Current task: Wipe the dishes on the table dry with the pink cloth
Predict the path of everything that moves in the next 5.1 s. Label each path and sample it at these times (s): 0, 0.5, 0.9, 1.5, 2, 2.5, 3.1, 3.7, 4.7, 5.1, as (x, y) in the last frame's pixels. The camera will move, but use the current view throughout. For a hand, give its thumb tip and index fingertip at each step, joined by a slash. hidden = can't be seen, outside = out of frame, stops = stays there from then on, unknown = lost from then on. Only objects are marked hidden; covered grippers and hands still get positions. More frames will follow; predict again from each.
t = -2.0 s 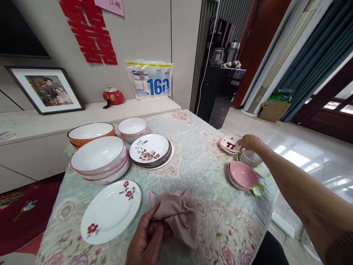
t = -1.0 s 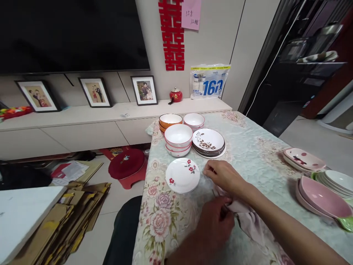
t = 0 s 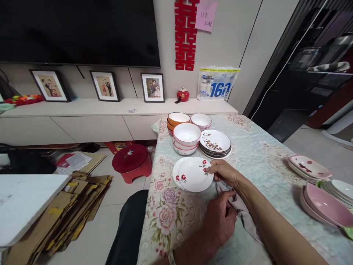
white plate with red flowers: (196, 174) (231, 178) (229, 187) (228, 190) (230, 193) (234, 198) (238, 201) (238, 202) (232, 198) (233, 196)
pink cloth: (242, 208) (254, 217) (254, 217) (260, 189) (221, 183) (228, 180) (236, 181) (233, 178) (219, 178) (232, 176)
left hand: (234, 212)/(239, 195) (220, 184)/(229, 195) (226, 190)/(215, 174) (227, 194)/(218, 179) (234, 213)/(227, 183) (235, 219)/(231, 184) (236, 222)/(233, 185) (236, 223)/(233, 186) (237, 221)/(231, 188) (234, 217)/(224, 180)
right hand: (205, 170)/(215, 170) (245, 177)/(246, 177) (245, 186)/(248, 192) (265, 182)/(260, 180) (228, 198)/(222, 194) (235, 188)/(228, 176) (237, 182)/(233, 174) (236, 182)/(232, 174) (227, 191)/(219, 182) (235, 182)/(231, 176)

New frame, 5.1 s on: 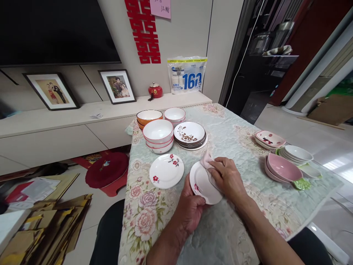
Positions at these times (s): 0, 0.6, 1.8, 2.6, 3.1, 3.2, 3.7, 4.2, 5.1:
white plate with red flowers: (206, 183) (212, 205) (204, 191) (205, 189) (206, 196) (206, 193) (204, 192) stops
pink cloth: (208, 163) (190, 179) (192, 174) (209, 166) (195, 170) (203, 166) (194, 174) (196, 175) (205, 165)
left hand: (207, 203)/(199, 169) (207, 201)/(205, 185) (203, 200)/(199, 172) (202, 201)/(199, 172) (207, 201)/(204, 179) (205, 200)/(203, 175) (199, 197)/(195, 169) (203, 201)/(200, 173) (203, 197)/(200, 174)
right hand: (210, 168)/(207, 163) (201, 182)/(192, 177) (198, 185)/(191, 181) (208, 172)/(205, 171) (200, 180)/(193, 174) (205, 173)/(200, 168) (200, 182)/(194, 181) (200, 184)/(194, 184) (207, 173)/(203, 167)

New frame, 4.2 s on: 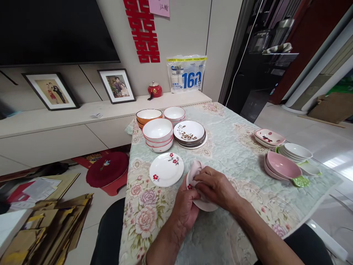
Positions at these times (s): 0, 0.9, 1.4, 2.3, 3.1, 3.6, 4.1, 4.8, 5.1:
white plate with red flowers: (204, 190) (204, 189) (205, 191) (204, 192) (203, 188) (206, 194) (207, 198) (207, 194) (207, 197)
pink cloth: (195, 173) (205, 163) (206, 163) (195, 175) (209, 165) (202, 165) (195, 169) (202, 165) (194, 171)
left hand: (202, 199)/(200, 171) (203, 194)/(200, 173) (204, 198)/(201, 173) (204, 199)/(202, 179) (199, 192)/(195, 172) (203, 196)/(200, 171) (206, 200)/(203, 178) (203, 198)/(200, 173) (202, 198)/(198, 173)
right hand: (199, 182)/(194, 182) (207, 171)/(202, 165) (208, 169)/(204, 164) (197, 184)/(194, 187) (209, 171)/(208, 171) (204, 174)/(199, 171) (200, 179)/(193, 174) (205, 173)/(200, 168) (200, 179)/(194, 176)

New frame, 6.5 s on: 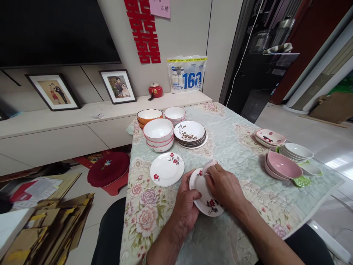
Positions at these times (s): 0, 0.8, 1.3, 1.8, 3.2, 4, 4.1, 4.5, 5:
white plate with red flowers: (207, 192) (208, 192) (207, 194) (207, 194) (207, 193) (205, 190) (204, 187) (204, 184) (209, 174)
pink cloth: (210, 168) (210, 166) (203, 176) (201, 177) (196, 178) (195, 180) (195, 180) (195, 181) (210, 169)
left hand: (201, 197)/(198, 171) (203, 199)/(202, 172) (204, 199)/(203, 171) (203, 199)/(203, 171) (204, 191)/(202, 171) (196, 178)/(198, 172) (195, 177)/(197, 171) (193, 175)/(196, 174) (194, 174)/(198, 167)
right hand: (209, 174)/(209, 177) (209, 172)/(209, 175) (205, 183)/(205, 186) (203, 184)/(203, 187) (200, 189)/(200, 192) (201, 198)/(199, 195) (201, 204)/(198, 194) (206, 201)/(194, 197) (214, 176)/(209, 175)

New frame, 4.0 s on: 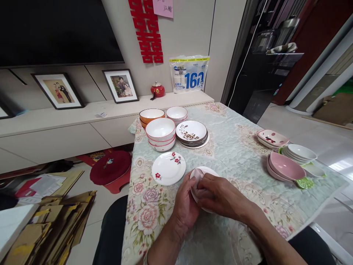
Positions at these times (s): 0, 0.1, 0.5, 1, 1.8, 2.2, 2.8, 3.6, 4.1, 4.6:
white plate with red flowers: (206, 189) (205, 187) (205, 184) (211, 174) (210, 183) (213, 189) (213, 193) (213, 193) (213, 195) (210, 190)
pink cloth: (196, 180) (197, 180) (197, 181) (212, 169) (218, 161) (214, 161) (203, 167) (206, 163) (200, 169) (204, 164)
left hand: (198, 177)/(199, 172) (197, 177)/(199, 171) (195, 174)/(198, 174) (196, 174)/(200, 167) (206, 181)/(203, 174) (207, 182)/(206, 177) (207, 181)/(206, 178) (212, 192)/(207, 176) (212, 191)/(207, 176) (210, 189)/(204, 174)
right hand: (203, 198)/(200, 195) (203, 203)/(199, 194) (207, 201)/(196, 196) (216, 176)/(211, 174) (220, 162)/(217, 157) (218, 163)/(216, 158) (208, 172)/(203, 171) (209, 171)/(206, 173) (205, 175)/(203, 178) (207, 173)/(204, 173)

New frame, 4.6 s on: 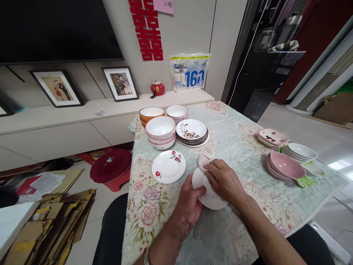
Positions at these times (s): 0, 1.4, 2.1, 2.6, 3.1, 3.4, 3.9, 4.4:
white plate with red flowers: (210, 188) (211, 192) (211, 194) (206, 185) (213, 193) (212, 195) (209, 189) (210, 193)
pink cloth: (204, 163) (201, 166) (196, 173) (207, 162) (203, 166) (196, 172) (204, 164) (200, 168)
right hand: (207, 171)/(204, 172) (204, 174)/(203, 176) (200, 177)/(201, 181) (209, 170)/(210, 172) (208, 171)/(208, 175) (202, 177)/(201, 180) (207, 170)/(207, 172) (204, 173)/(202, 176)

